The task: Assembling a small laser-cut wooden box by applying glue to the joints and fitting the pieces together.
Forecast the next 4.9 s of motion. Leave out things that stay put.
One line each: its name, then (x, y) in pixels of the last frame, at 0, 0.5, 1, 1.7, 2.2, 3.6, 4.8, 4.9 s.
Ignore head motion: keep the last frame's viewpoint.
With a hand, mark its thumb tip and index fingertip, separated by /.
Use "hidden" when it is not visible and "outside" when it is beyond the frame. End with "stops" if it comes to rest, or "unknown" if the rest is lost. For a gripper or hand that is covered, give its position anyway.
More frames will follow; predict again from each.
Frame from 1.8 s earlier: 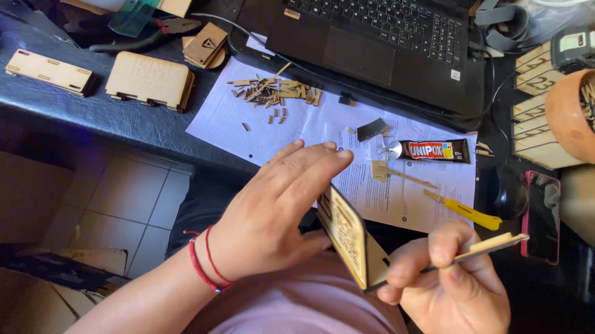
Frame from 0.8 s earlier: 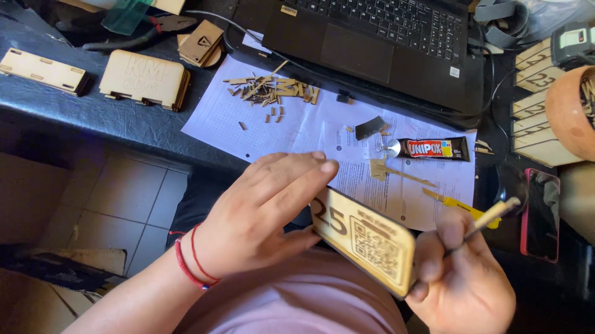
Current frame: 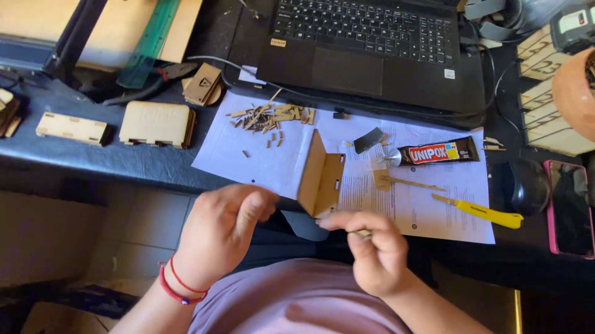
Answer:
assembled wooden stand numbered 25: (319, 173) (327, 147) (318, 154) stops
short notched wooden stick: (362, 234) (366, 240) (372, 239) (379, 237) (394, 250) (344, 266) (349, 280) (346, 280)
wooden panel with three tabs: (155, 123) (155, 123) (155, 123) (157, 122) (134, 134) (282, 314) stops
left hand: (268, 198)/(276, 199) (302, 140)/(290, 153) (247, 130)/(256, 131) (152, 150)/(163, 92) (169, 169)/(122, 119) (269, 326)/(278, 325) (280, 321)/(274, 330) (281, 323)/(274, 332)
right hand: (358, 235)/(350, 230) (361, 236)/(349, 232) (388, 251)/(374, 261) (387, 257)/(376, 248) (396, 263)/(385, 257) (360, 270)/(360, 268) (372, 286)/(368, 273) (369, 284)/(365, 273)

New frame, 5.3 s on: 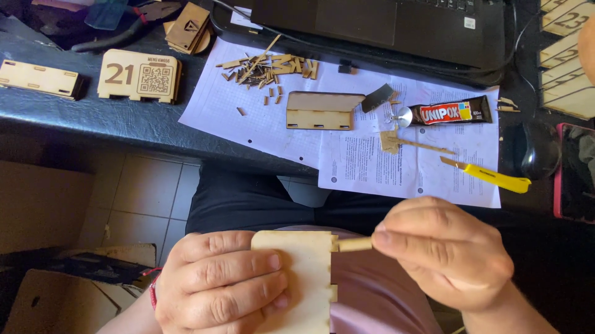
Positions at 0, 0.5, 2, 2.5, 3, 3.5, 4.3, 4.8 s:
short notched wooden stick: (359, 244) (360, 245) (421, 172) (421, 92) (411, 101) stops
wooden panel with three tabs: (292, 284) (293, 286) (183, 207) (252, 201) (266, 197) (266, 199) (267, 203) (267, 203)
long thin wooden stick: (426, 146) (426, 146) (426, 146) (426, 146) (421, 148) (419, 142) (406, 137) (407, 140)
left hand: (288, 291)/(283, 300) (289, 291)/(280, 302) (174, 226)/(174, 193) (218, 216)/(239, 180) (256, 202)/(242, 161) (256, 204)/(243, 166) (255, 210)/(242, 172) (256, 211)/(244, 173)
right hand: (382, 245)/(380, 236) (385, 248)/(380, 236) (449, 181)/(445, 176) (443, 87)/(435, 85) (427, 158)/(423, 141) (426, 150)/(423, 143) (415, 150)/(411, 142) (424, 149)/(415, 142)

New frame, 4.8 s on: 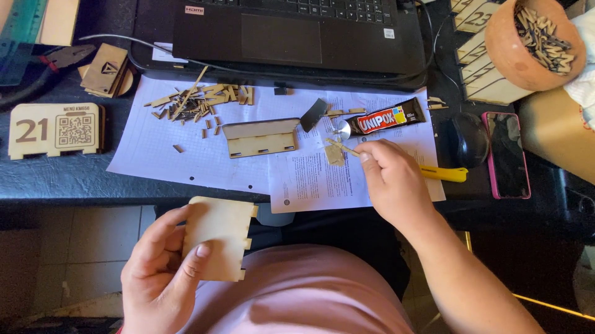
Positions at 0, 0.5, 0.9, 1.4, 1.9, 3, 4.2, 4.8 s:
wooden panel with three tabs: (218, 238) (218, 238) (217, 239) (218, 240) (219, 241) (221, 242) (236, 235) (254, 231)
long thin wooden stick: (349, 149) (351, 141) (346, 139) (346, 143) (348, 141) (345, 141) (363, 130) (311, 243)
left hand: (206, 249)/(187, 212) (205, 249)/(187, 212) (204, 250)/(185, 212) (206, 252)/(188, 214) (206, 252)/(189, 216) (209, 253)/(191, 216) (223, 241)/(210, 203) (240, 239)/(242, 205)
right hand: (365, 156)/(357, 149) (358, 153)/(350, 147) (361, 146)/(354, 136) (356, 150)/(356, 150) (353, 152)/(361, 146) (352, 149)/(361, 149) (376, 132)/(363, 151) (341, 231)/(329, 228)

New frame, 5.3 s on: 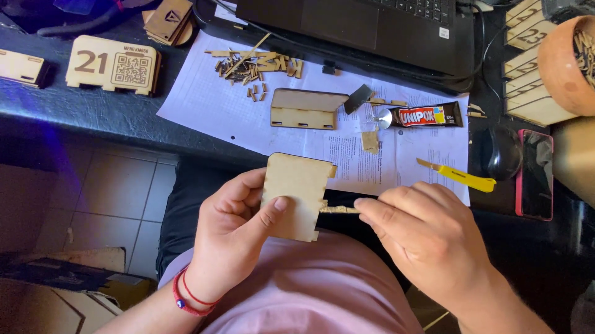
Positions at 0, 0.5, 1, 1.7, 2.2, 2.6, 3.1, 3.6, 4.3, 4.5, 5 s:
wooden panel with three tabs: (296, 198) (295, 197) (293, 196) (295, 185) (296, 184) (298, 185) stops
long thin wooden stick: (346, 210) (343, 212) (344, 220) (340, 222) (342, 219) (345, 223) (346, 223) (344, 227) (372, 216) (354, 221) (344, 227)
left hand: (284, 202)/(285, 170) (282, 201)/(284, 170) (280, 201)/(281, 170) (283, 189)/(282, 157) (285, 189)/(284, 157) (286, 189)/(284, 158) (287, 188)/(285, 156) (288, 188)/(285, 156) (289, 187)/(290, 157) stops
right hand: (367, 208)/(360, 207) (361, 211)/(356, 207) (364, 219)/(363, 215) (355, 221)/(350, 217) (362, 219)/(356, 217) (363, 222)/(359, 219) (364, 222)/(360, 220) (363, 225)/(358, 225) (382, 224)/(383, 215) (377, 223)/(373, 216) (364, 212)/(356, 220)

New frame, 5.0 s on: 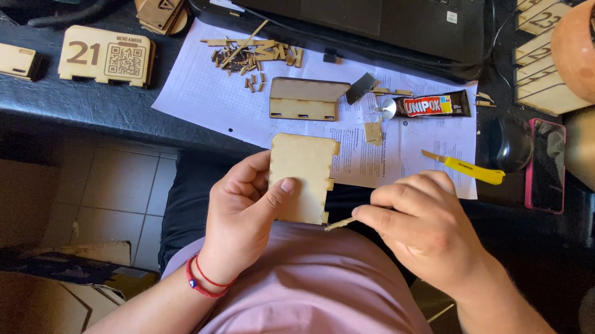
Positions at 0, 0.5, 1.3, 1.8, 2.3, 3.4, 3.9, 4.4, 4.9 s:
wooden panel with three tabs: (301, 178) (303, 181) (305, 188) (306, 201) (303, 207) (300, 209) (303, 213) (304, 209) (308, 207)
long thin wooden stick: (345, 222) (339, 207) (346, 221) (365, 210) (442, 195) (376, 183) (376, 192) (395, 196) (369, 214)
left hand: (291, 184)/(289, 152) (294, 185)/(291, 155) (292, 177)/(311, 168) (304, 186)/(324, 174) (265, 249)/(299, 200) (285, 191)/(260, 225) (291, 193)/(270, 225) (291, 190)/(264, 222) (293, 186)/(267, 220)
right hand: (365, 207)/(358, 215) (365, 190)/(351, 199) (361, 222)/(363, 213) (380, 216)/(374, 207) (454, 204)/(442, 187) (402, 184)/(398, 175) (407, 190)/(402, 180) (425, 200)/(418, 189) (393, 213)/(387, 203)

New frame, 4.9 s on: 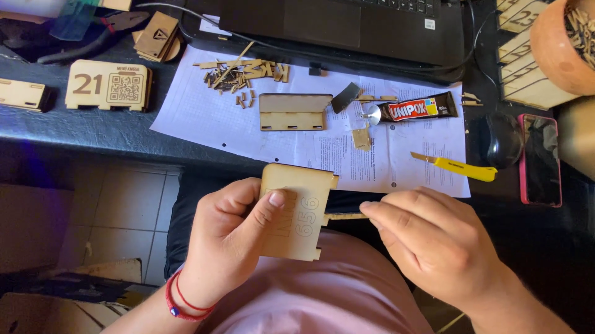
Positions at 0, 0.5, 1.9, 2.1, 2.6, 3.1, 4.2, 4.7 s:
wooden panel with three tabs: (294, 212) (294, 212) (299, 212) (299, 211) (296, 203) (300, 201) stops
long thin wooden stick: (351, 216) (350, 221) (362, 209) (352, 223) (349, 247) (351, 239) (348, 241) (355, 240)
left hand: (279, 193)/(257, 227) (279, 195)/(256, 226) (284, 194)/(261, 226) (284, 195)/(261, 226) (282, 183)/(261, 215) (285, 181)/(259, 213) (290, 183)/(264, 215) (289, 182)/(264, 214)
right hand: (375, 214)/(367, 205) (383, 214)/(371, 206) (388, 210)/(378, 205) (379, 217)/(371, 214) (374, 240)/(365, 231) (374, 234)/(368, 227) (370, 238)/(362, 232) (380, 237)/(371, 231)

